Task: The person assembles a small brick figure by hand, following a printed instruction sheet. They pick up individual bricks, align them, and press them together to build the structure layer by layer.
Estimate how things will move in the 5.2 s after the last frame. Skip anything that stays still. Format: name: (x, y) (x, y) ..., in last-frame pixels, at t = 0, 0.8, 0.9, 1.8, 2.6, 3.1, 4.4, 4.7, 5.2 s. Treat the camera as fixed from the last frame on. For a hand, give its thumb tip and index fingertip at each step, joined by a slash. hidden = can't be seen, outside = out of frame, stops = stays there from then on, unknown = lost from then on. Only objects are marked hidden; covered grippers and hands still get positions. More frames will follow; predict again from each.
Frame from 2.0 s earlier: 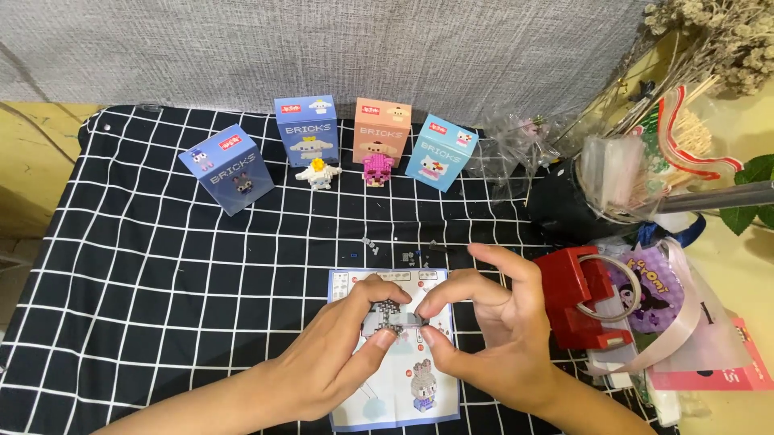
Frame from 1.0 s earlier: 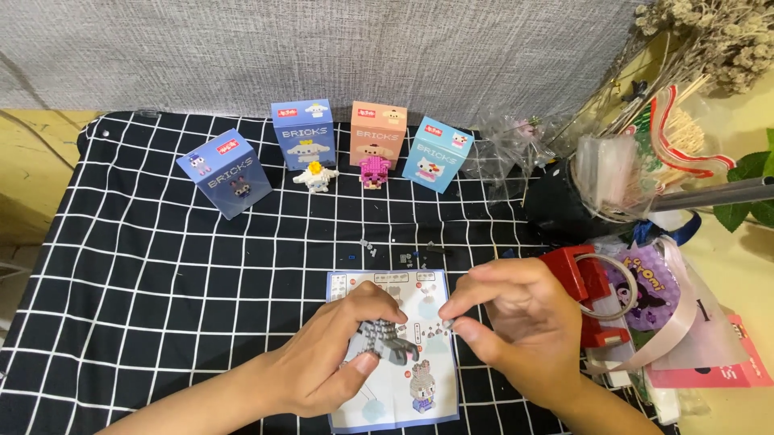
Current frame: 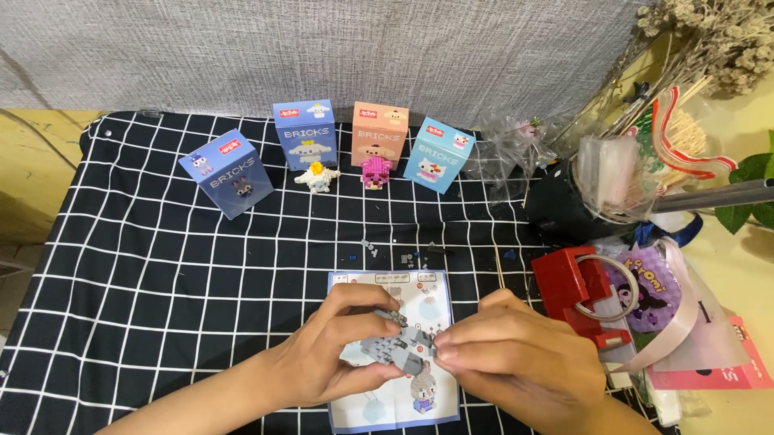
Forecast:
gray brick bunny head: (394, 346) (392, 316) (392, 316) (394, 327) (395, 322) (400, 319) (410, 311) (406, 299) (391, 318)
small gray brick: (433, 348) (425, 312) (425, 312) (435, 325) (428, 319) (432, 320) hidden hidden hidden
left hand: (397, 374)/(390, 327) (382, 329)/(404, 303) (385, 327)/(403, 306) (380, 300)/(403, 314) (381, 301)/(402, 310) (395, 332)/(414, 305) (393, 318)/(427, 290) (398, 314)/(422, 279) (388, 334)/(395, 310)
right hand: (446, 370)/(442, 356) (433, 330)/(428, 312) (431, 325)/(427, 312) (440, 321)/(439, 321) (434, 332)/(427, 319) (429, 330)/(445, 303) (415, 329)/(434, 312) (413, 308)/(436, 264) (406, 329)/(410, 287)

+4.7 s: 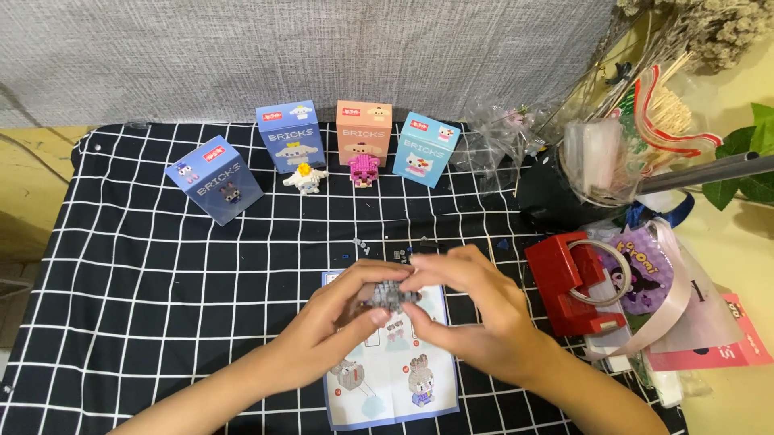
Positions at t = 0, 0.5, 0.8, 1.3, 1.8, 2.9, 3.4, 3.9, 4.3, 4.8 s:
gray brick bunny head: (389, 296) (380, 315) (383, 332) stops
small gray brick: hidden hidden (413, 303) (409, 312) (410, 315) (392, 313) (390, 310) (389, 300) (386, 303) (386, 296)
left hand: (384, 311)/(407, 276) (380, 331)/(386, 307) (385, 349)/(388, 323) (380, 352)/(384, 329) (387, 360)/(384, 318) (390, 328)/(393, 297) (389, 322)/(394, 294) (387, 310)/(382, 263) (379, 306)/(382, 272) (380, 305)/(384, 292)
right hand: (399, 304)/(417, 260) (396, 325)/(396, 284) (416, 314)/(411, 294) (414, 322)/(405, 309) (416, 321)/(403, 296) (396, 319)/(393, 272) (397, 317)/(413, 292) (394, 304)/(386, 288) (395, 309)/(385, 298) (395, 305)/(388, 291)

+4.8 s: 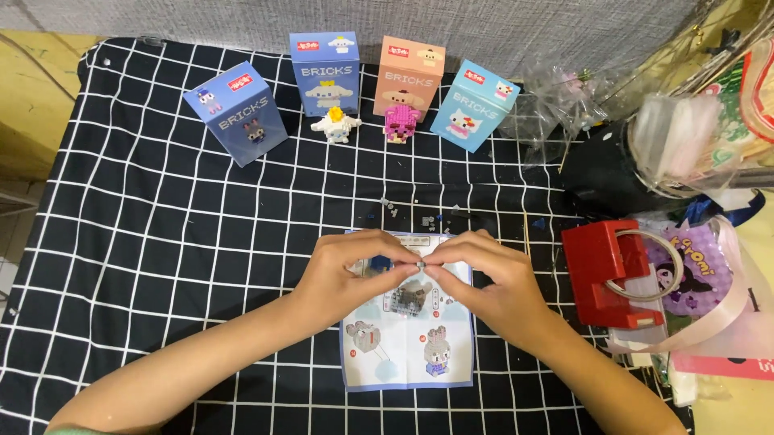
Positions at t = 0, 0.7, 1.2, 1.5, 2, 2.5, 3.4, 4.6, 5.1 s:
small gray brick: (421, 266) (425, 289) (425, 294) (423, 284) (389, 223) (381, 223) (420, 295) (420, 313) (418, 318)
long black brick: hidden hidden hidden hidden (459, 212) (464, 214) (434, 289) (429, 309) (425, 314)
left hand: (414, 274)/(420, 261) (422, 299)/(421, 292) (425, 306)/(421, 296) (422, 294)/(417, 292) (381, 229)/(372, 231) (375, 222)/(383, 219) (416, 299)/(422, 256) (418, 316)/(415, 274) (412, 321)/(410, 271)
right hand: (428, 276)/(423, 261) (424, 288)/(429, 285) (423, 299)/(430, 294) (422, 292)/(430, 290) (488, 232)/(474, 218) (460, 224)/(455, 219) (444, 300)/(449, 293) (446, 317)/(438, 315) (432, 316)/(430, 312)

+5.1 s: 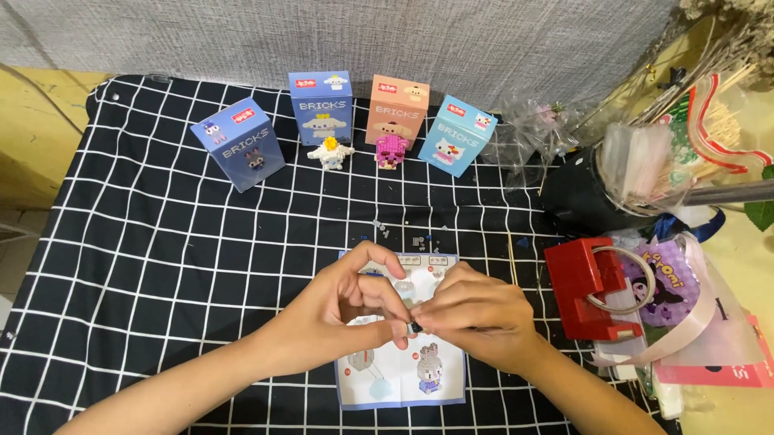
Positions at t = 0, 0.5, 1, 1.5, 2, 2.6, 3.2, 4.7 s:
small gray brick: (410, 329) (410, 337) (413, 330) (415, 323) (419, 342) (425, 398) (421, 381) (422, 383)
long black brick: (417, 326) (416, 330) (425, 294) (423, 323) (426, 343) (432, 394) (429, 383) (435, 383)
left hand: (405, 332)/(402, 285) (403, 337)/(402, 286) (400, 295)/(415, 301) (410, 325)/(421, 352) (411, 338)/(419, 365) (412, 403)/(397, 407) (399, 382)/(407, 385) (412, 385)/(402, 389)
right hand: (424, 328)/(422, 324) (422, 331)/(418, 333) (432, 299)/(428, 291) (435, 328)/(427, 319) (442, 344)/(431, 340) (438, 394)/(434, 381) (438, 380)/(429, 374) (446, 383)/(436, 377)

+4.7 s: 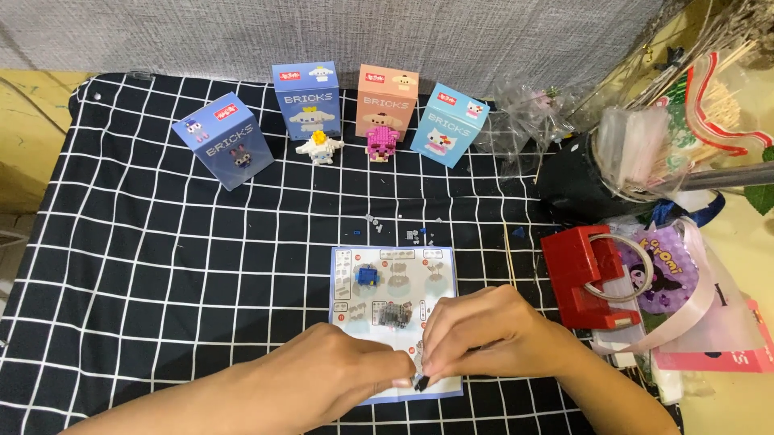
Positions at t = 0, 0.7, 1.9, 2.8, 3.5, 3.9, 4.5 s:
small gray brick: (414, 379) (402, 317) (399, 284) (404, 315) (423, 314) (435, 310) (422, 301)
long black brick: (423, 382) (425, 310) hidden (423, 283) stops
left hand: (403, 381)/(393, 386) (387, 320)/(390, 336) (397, 307)/(399, 284) (391, 327)/(391, 312) (387, 320)/(389, 308) (372, 303)/(364, 298) (350, 302)/(350, 317)
right hand: (435, 380)/(425, 374) (435, 316)/(432, 307) (405, 296)/(405, 281) (407, 327)/(408, 312) (421, 321)/(427, 309) (431, 317)/(437, 305) (424, 311)/(418, 292)

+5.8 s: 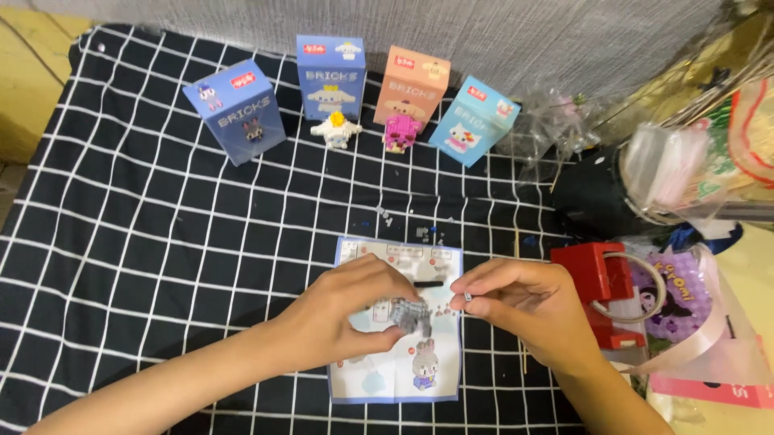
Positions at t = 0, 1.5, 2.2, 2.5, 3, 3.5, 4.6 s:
gray brick bunny head: (409, 315) (452, 234) (459, 231) (457, 230) (452, 231) (442, 236) (460, 243)
small gray brick: (467, 297) (510, 251) (510, 257) (522, 255) (542, 250) (542, 243) (557, 260)
left hand: (407, 333)/(418, 304) (450, 268)/(473, 223) (456, 262)/(477, 217) (448, 261)/(477, 215) (440, 242)/(474, 224) (429, 234)/(468, 225) (451, 263)/(472, 223)
right hand: (468, 306)/(466, 295) (506, 259)/(552, 199) (510, 268)/(589, 201) (517, 263)/(604, 196) (551, 254)/(554, 258) (549, 250)/(555, 244) (560, 258)/(565, 253)

